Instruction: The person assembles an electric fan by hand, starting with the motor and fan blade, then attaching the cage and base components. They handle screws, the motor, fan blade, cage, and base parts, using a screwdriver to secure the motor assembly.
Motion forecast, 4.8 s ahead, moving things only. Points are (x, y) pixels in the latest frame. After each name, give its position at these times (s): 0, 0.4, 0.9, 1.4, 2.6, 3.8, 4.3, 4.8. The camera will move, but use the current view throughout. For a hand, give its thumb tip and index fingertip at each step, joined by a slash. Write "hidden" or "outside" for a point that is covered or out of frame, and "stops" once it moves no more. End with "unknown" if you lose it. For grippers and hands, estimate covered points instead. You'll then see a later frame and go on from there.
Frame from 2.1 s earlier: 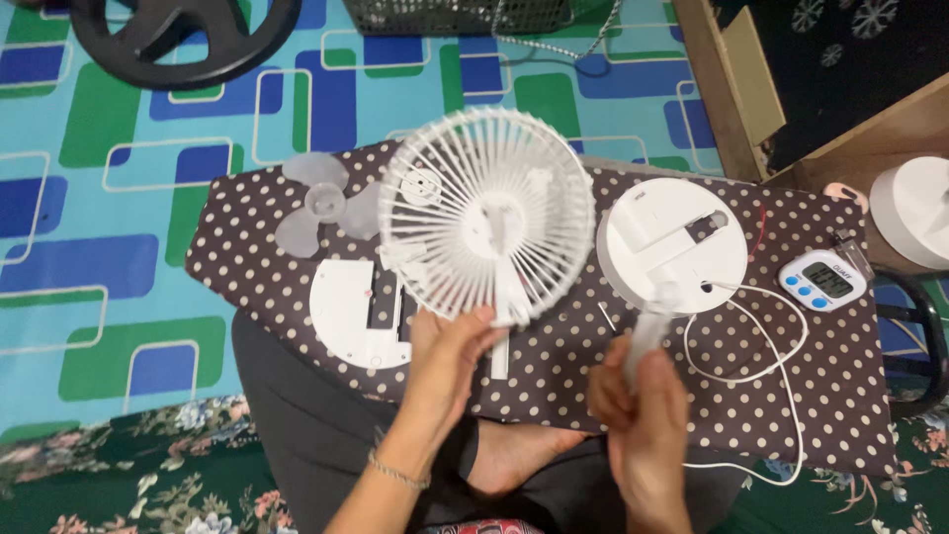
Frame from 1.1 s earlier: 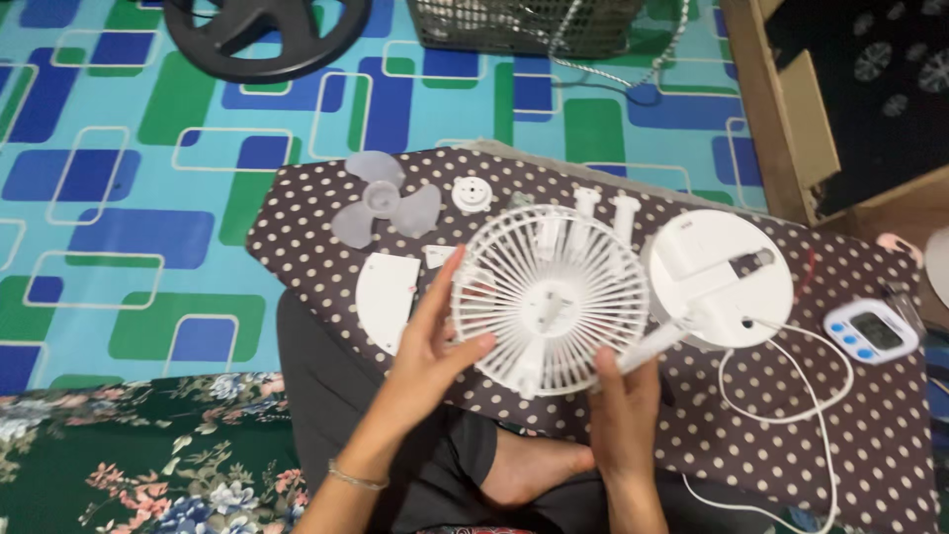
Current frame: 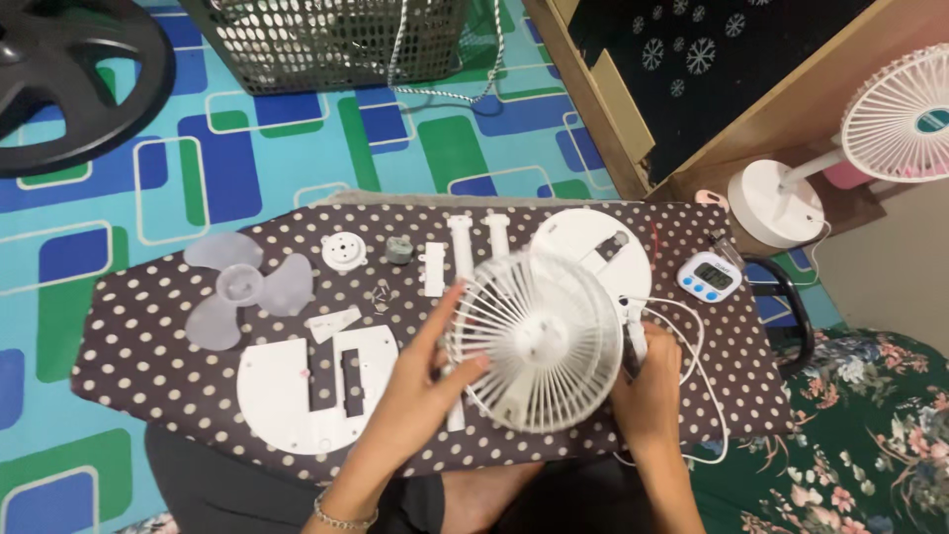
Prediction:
white round fan cage: (534, 341) (545, 378) (631, 430) (695, 402) (654, 386) stops
long white plastic stand arm half: (638, 335) (665, 356) (727, 320) (798, 375) (837, 420) (660, 430) (475, 381) (472, 385)
left hand: (485, 366)/(460, 288) (489, 395)/(467, 326) (579, 439)/(557, 375) (667, 401)/(622, 333) (605, 461)/(577, 371) (474, 400)/(446, 345) (465, 420)/(458, 356) (476, 395)/(477, 338)
right hand: (604, 354)/(633, 327) (615, 358)/(634, 353) (682, 322)/(659, 321) (735, 380)/(747, 387) (785, 405)/(773, 403) (617, 404)/(612, 382) (482, 389)/(497, 360) (505, 413)/(502, 384)

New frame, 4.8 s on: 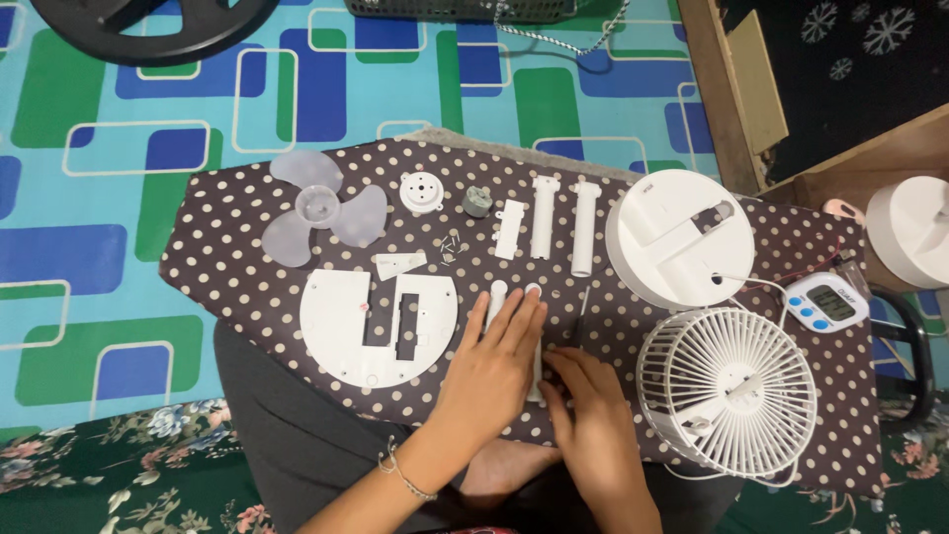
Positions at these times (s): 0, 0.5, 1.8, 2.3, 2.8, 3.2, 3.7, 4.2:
long white plastic stand arm half: (495, 304) (495, 304) (493, 327) (496, 318) (507, 316) (502, 319) (488, 348) (488, 348)
left hand: (522, 360)/(534, 303) (547, 394)/(536, 317) (499, 356)/(489, 318) (498, 374)/(491, 307) (513, 376)/(504, 321) (517, 375)/(513, 315) (547, 398)/(556, 338) (424, 387)/(368, 304)
right hand: (548, 384)/(551, 354) (564, 355)/(576, 321) (538, 358)/(549, 344) (526, 370)/(551, 340) (520, 375)/(523, 345) (565, 373)/(581, 342) (566, 383)/(578, 341) (488, 380)/(497, 331)

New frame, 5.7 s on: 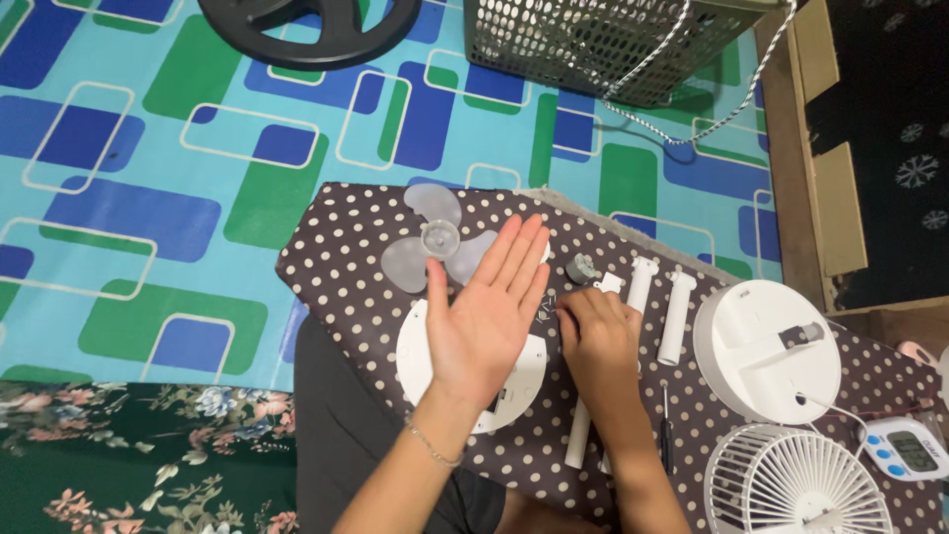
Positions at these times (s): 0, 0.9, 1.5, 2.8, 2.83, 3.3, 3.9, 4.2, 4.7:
bunch of small metal screws: (546, 307) (546, 307) (546, 307) (498, 346) (496, 346) (478, 341) (476, 341) (472, 344) (507, 348)
left hand: (426, 249)/(521, 215) (459, 285)/(560, 240) (418, 282)/(508, 234) (438, 287)/(540, 245) (436, 286)/(537, 243) (420, 285)/(514, 239) (422, 287)/(513, 242) (416, 290)/(505, 244) (453, 287)/(555, 254)
right hand: (559, 312)/(559, 306) (548, 353)/(553, 338) (568, 313)/(553, 295) (527, 368)/(531, 355) (536, 363)/(540, 349) (555, 322)/(556, 313) (552, 317)/(551, 309) (570, 315)/(571, 306) (542, 370)/(544, 355)

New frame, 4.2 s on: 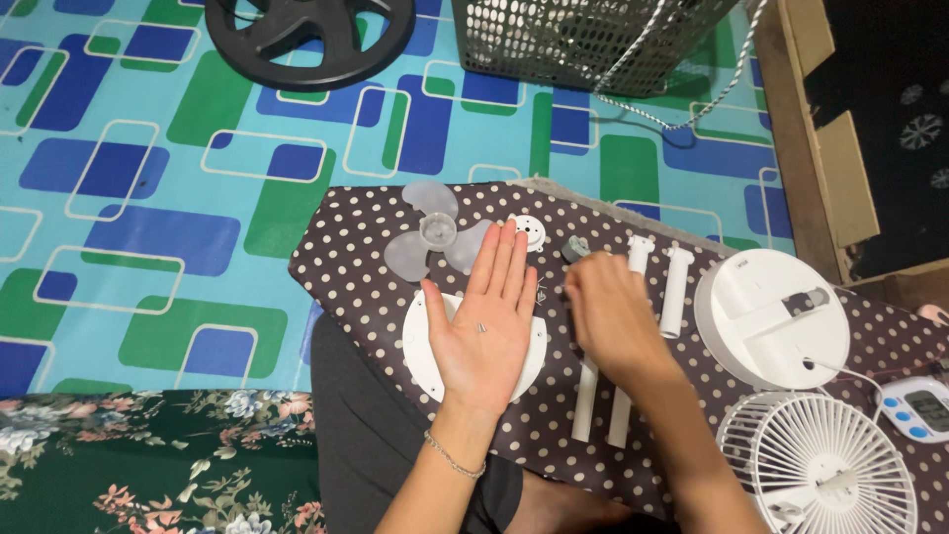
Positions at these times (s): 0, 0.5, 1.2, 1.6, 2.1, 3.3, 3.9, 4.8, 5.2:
bunch of small metal screws: (480, 328) (514, 329) (480, 331) (482, 334) (502, 333) (485, 331) (523, 335) (492, 328) (493, 328)
left hand: (419, 270)/(499, 222) (452, 263)/(546, 226) (423, 268)/(507, 228) (428, 272)/(510, 232) (444, 272)/(534, 234) (433, 272)/(510, 230) (466, 270)/(558, 234) (430, 264)/(516, 221) (435, 268)/(513, 226)
right hand: (570, 287)/(570, 279) (539, 333)/(539, 317) (551, 299)/(550, 289) (549, 298)/(551, 289) (522, 329)/(530, 322) (562, 287)/(570, 282) (541, 336)/(548, 324) (552, 289)/(544, 271) (578, 279)/(580, 272)

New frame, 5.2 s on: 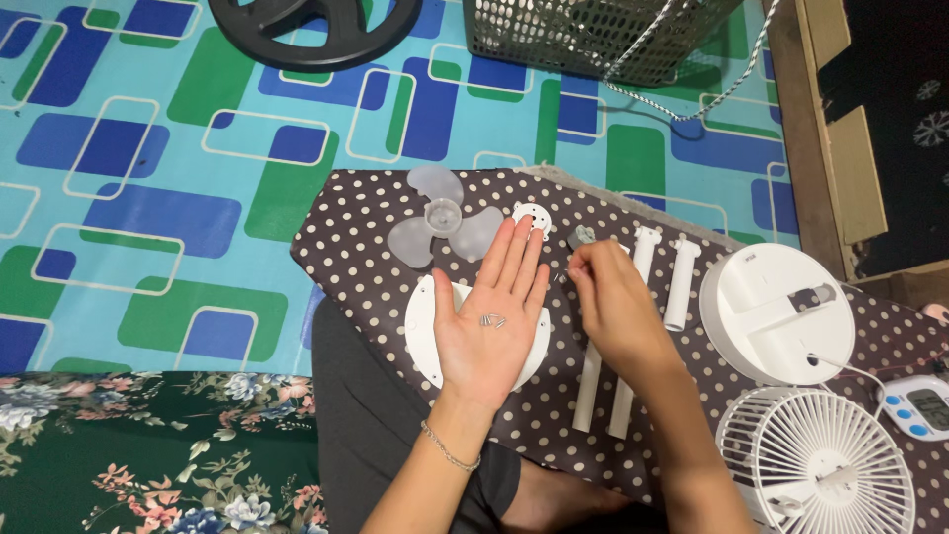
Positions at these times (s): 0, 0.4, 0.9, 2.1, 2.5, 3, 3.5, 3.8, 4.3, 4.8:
bunch of small metal screws: (491, 320) (507, 318) (483, 328) (510, 330) (484, 335) (516, 340) (486, 335) (483, 331) (530, 333) (667, 406)
left hand: (433, 259)/(513, 216) (445, 252)/(536, 210) (410, 257)/(513, 211) (448, 255)/(546, 216) (427, 256)/(516, 214) (458, 264)/(549, 227) (432, 262)/(511, 218) (424, 263)/(508, 220) (467, 265)/(558, 227) (610, 315)/(729, 292)
right hand: (578, 272)/(580, 265) (529, 336)/(527, 325) (557, 297)/(555, 271) (571, 305)/(569, 292) (554, 293)/(561, 286) (535, 333)/(548, 315) (559, 297)/(563, 274) (542, 283)/(552, 282) (552, 364)/(560, 354) (840, 441)/(794, 352)

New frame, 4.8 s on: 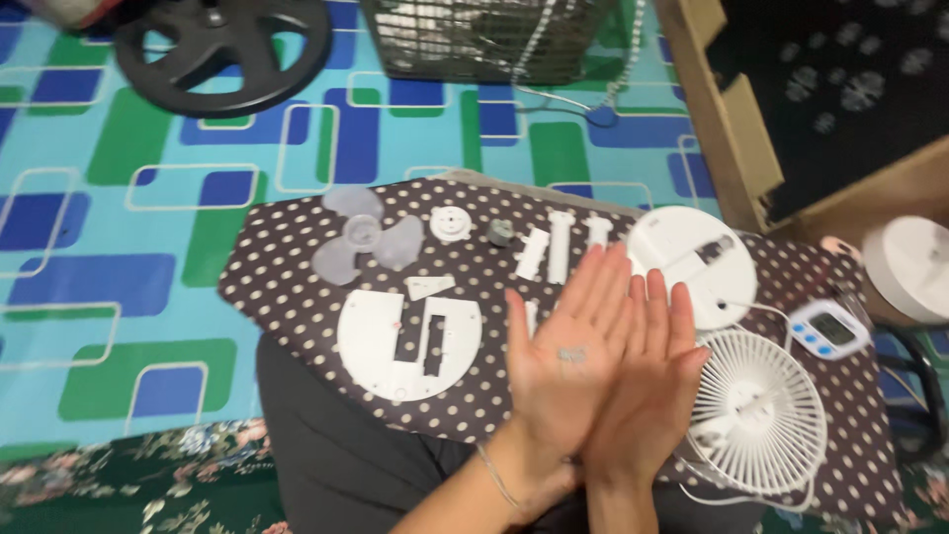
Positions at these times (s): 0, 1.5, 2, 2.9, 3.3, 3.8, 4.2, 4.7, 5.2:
bunch of small metal screws: (571, 356) hidden (542, 314) (509, 384) (532, 399) (545, 388) hidden hidden hidden
left hand: (506, 283)/(608, 242) (545, 269)/(554, 219) (429, 273)/(485, 238) (507, 401)/(555, 324) (452, 373)/(454, 311) (379, 326)/(361, 290) (394, 272)/(370, 218) (468, 268)/(479, 244) (460, 286)/(459, 256)
right hand: (712, 353)/(679, 287) (542, 271)/(511, 232) (590, 254)/(514, 219) (550, 342)/(488, 322) (560, 346)/(526, 326) (547, 331)/(538, 339) (516, 361)/(508, 377) (473, 276)/(500, 310) (479, 283)/(501, 286)

